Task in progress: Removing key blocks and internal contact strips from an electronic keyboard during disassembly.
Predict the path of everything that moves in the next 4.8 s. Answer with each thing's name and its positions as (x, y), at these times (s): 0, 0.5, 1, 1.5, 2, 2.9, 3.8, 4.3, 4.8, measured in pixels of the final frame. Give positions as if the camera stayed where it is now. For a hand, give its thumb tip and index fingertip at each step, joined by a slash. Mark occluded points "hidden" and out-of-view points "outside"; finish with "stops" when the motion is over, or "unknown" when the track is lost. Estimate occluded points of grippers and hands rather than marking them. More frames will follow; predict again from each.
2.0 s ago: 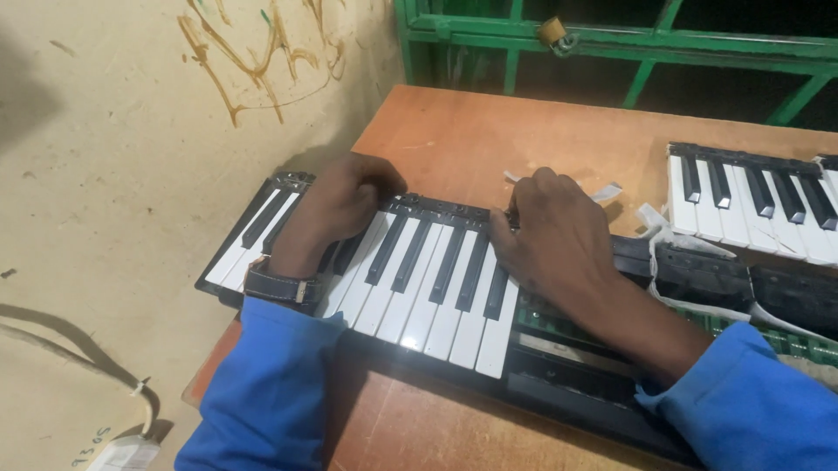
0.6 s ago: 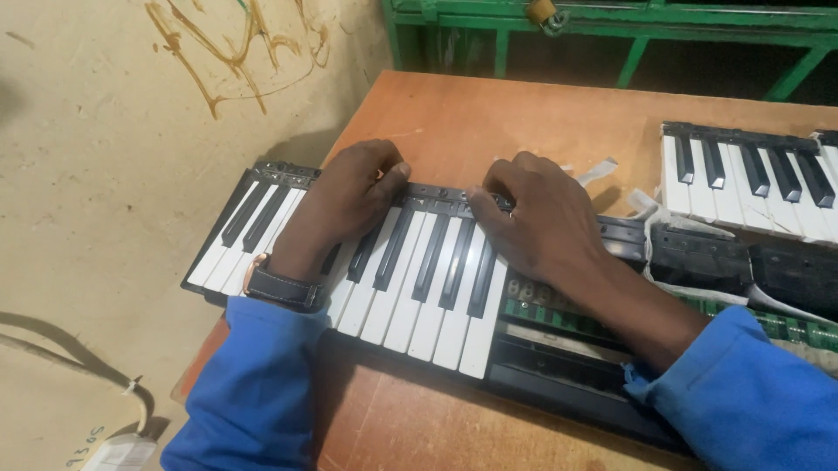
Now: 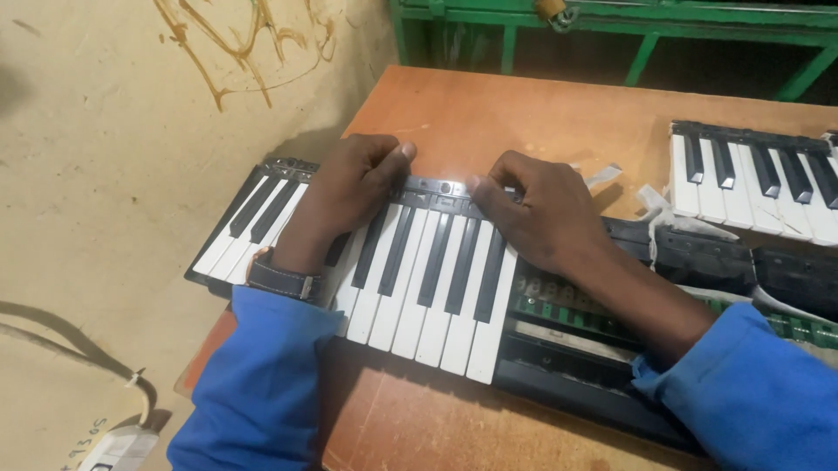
black and white key block: (422, 275) (418, 275) (422, 275) (439, 268) (434, 257) (585, 146) (567, 150) stops
black and white key block: (262, 225) (262, 225) (262, 225) (262, 225) (262, 225) (262, 225) (300, 233) stops
left hand: (412, 137)/(403, 179) (349, 83)/(382, 129) (412, 145)/(410, 161) (414, 166)/(412, 165) (409, 151)/(402, 165) (364, 115)/(369, 145) (283, 132)/(299, 140) (285, 136)/(303, 151) (291, 136)/(301, 161)
right hand: (474, 180)/(494, 203) (472, 166)/(518, 202) (481, 175)/(486, 203) (503, 175)/(494, 204) (501, 182)/(490, 205) (621, 72)/(622, 104) (361, 173)/(377, 182) (369, 174)/(379, 177) (362, 179)/(377, 177)

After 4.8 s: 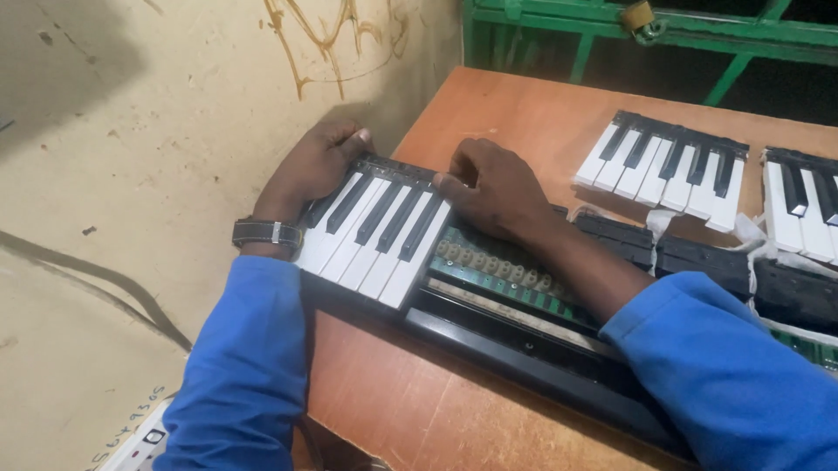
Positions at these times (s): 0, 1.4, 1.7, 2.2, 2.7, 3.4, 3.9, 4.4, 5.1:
black and white key block: (371, 232) (361, 226) (361, 220) (364, 210) (364, 220) (372, 220) (364, 222) (360, 222) (408, 161)
left hand: (371, 128)/(375, 154) (358, 121)/(359, 146) (271, 73)/(330, 109) (332, 101)/(350, 120) (344, 142)/(344, 149) (350, 175)/(358, 162) (363, 169)/(364, 162) (359, 162)/(353, 149) (359, 128)/(357, 97)
right hand: (441, 178)/(453, 177) (425, 171)/(425, 156) (433, 157)/(429, 153) (446, 152)/(439, 143) (440, 164)/(431, 150) (437, 155)/(427, 142) (429, 159)/(429, 149) (441, 162)/(434, 167) (490, 88)/(479, 98)

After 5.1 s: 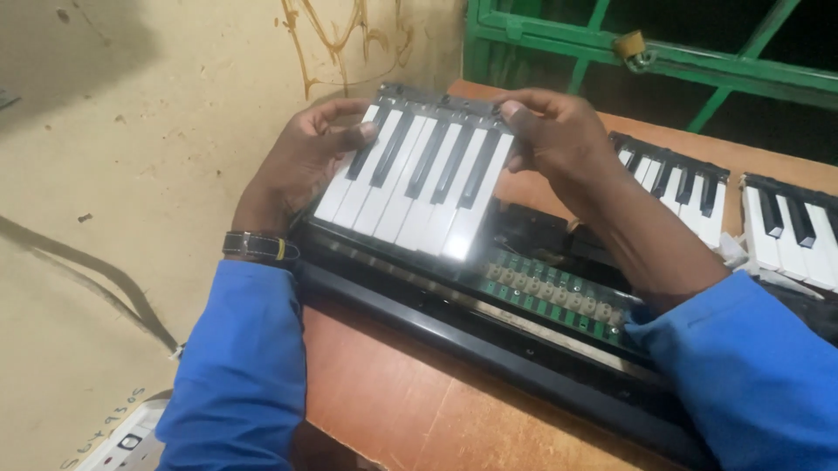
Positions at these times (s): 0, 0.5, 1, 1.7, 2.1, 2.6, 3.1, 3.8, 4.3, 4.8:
black and white key block: (416, 170) (494, 103) (515, 139) stops
left hand: (374, 135)/(369, 105) (367, 102)/(362, 99) (333, 77)/(347, 96) (364, 108)/(368, 120) (532, 176)/(525, 161) outside outside outside outside outside
right hand: (505, 104)/(491, 113) (581, 74)/(561, 69) (579, 105)/(570, 98) (684, 195)/(665, 187) outside outside outside outside outside outside

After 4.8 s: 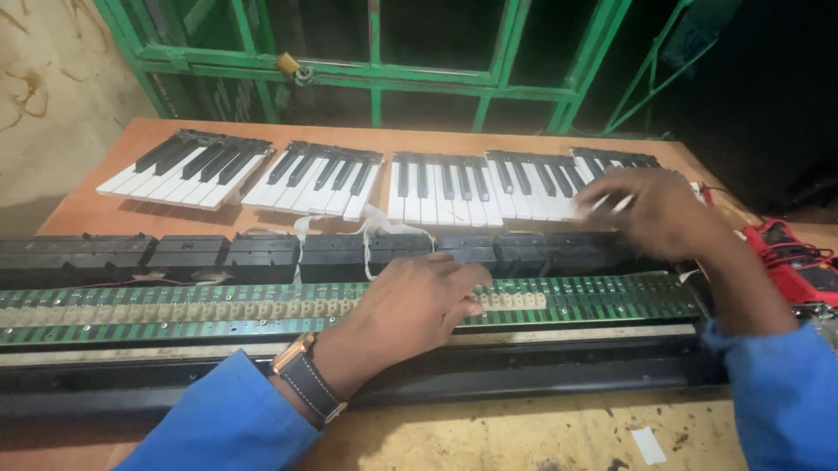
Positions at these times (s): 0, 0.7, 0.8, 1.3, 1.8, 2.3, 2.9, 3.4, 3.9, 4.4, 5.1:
beige rubber contact strip: (495, 302) (494, 276) (497, 266) (540, 174) (535, 124) (542, 168) (553, 168) stops
beige rubber contact strip: (327, 309) (327, 309) (327, 309) (327, 309) (327, 309) (327, 309) (327, 309) (317, 310) (327, 299) (350, 243) (488, 158)
left hand: (475, 308)/(476, 286) (482, 288)/(473, 273) (488, 286)/(469, 283) (476, 273)/(470, 236) (467, 295)/(474, 266) (460, 262)/(468, 239) (405, 218)/(421, 209) (307, 315)/(324, 290) (305, 314)/(321, 295) (304, 279)/(299, 271) (433, 170)/(442, 160)
right hand: (586, 215)/(576, 206) (520, 283)/(505, 270) (527, 271)/(512, 260) (562, 166)/(557, 159) (562, 133)/(559, 114) (574, 174)/(567, 165) (478, 225)/(473, 206) (362, 312)/(364, 304) (353, 290)/(367, 293) (409, 235)/(414, 230) (540, 158)/(529, 149)

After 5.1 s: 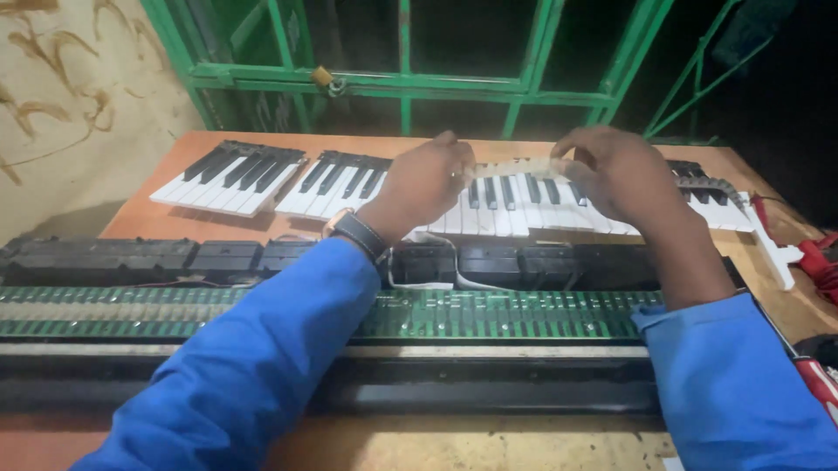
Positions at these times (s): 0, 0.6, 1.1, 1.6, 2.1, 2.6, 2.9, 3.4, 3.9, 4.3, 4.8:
beige rubber contact strip: (513, 167) (476, 180) (458, 185) stops
beige rubber contact strip: (196, 313) (196, 313) (196, 313) (182, 323) (162, 305) (253, 194) (320, 171) (274, 185) stops
beige rubber contact strip: (59, 311) (59, 311) (59, 311) (59, 311) (59, 311) (59, 311) (59, 311) (59, 311) (91, 311) (59, 302) (191, 159)
left hand: (458, 179)/(467, 169) (425, 177)/(430, 169) (357, 192)/(373, 184) (170, 327)/(189, 290) (151, 307)/(163, 286) (250, 215)/(258, 181) (316, 168)/(318, 154) (184, 207)/(198, 182) outside/(32, 302) outside/(10, 292) (117, 156)/(147, 152)
right hand: (569, 167)/(557, 158) (514, 190)/(508, 181) (504, 208)/(509, 197) (294, 286)/(303, 275) (243, 303)/(251, 297) (317, 186)/(325, 180) (370, 176)/(376, 166) (347, 188)/(345, 168) (97, 317)/(116, 303) (48, 303)/(72, 309) (211, 163)/(224, 162)

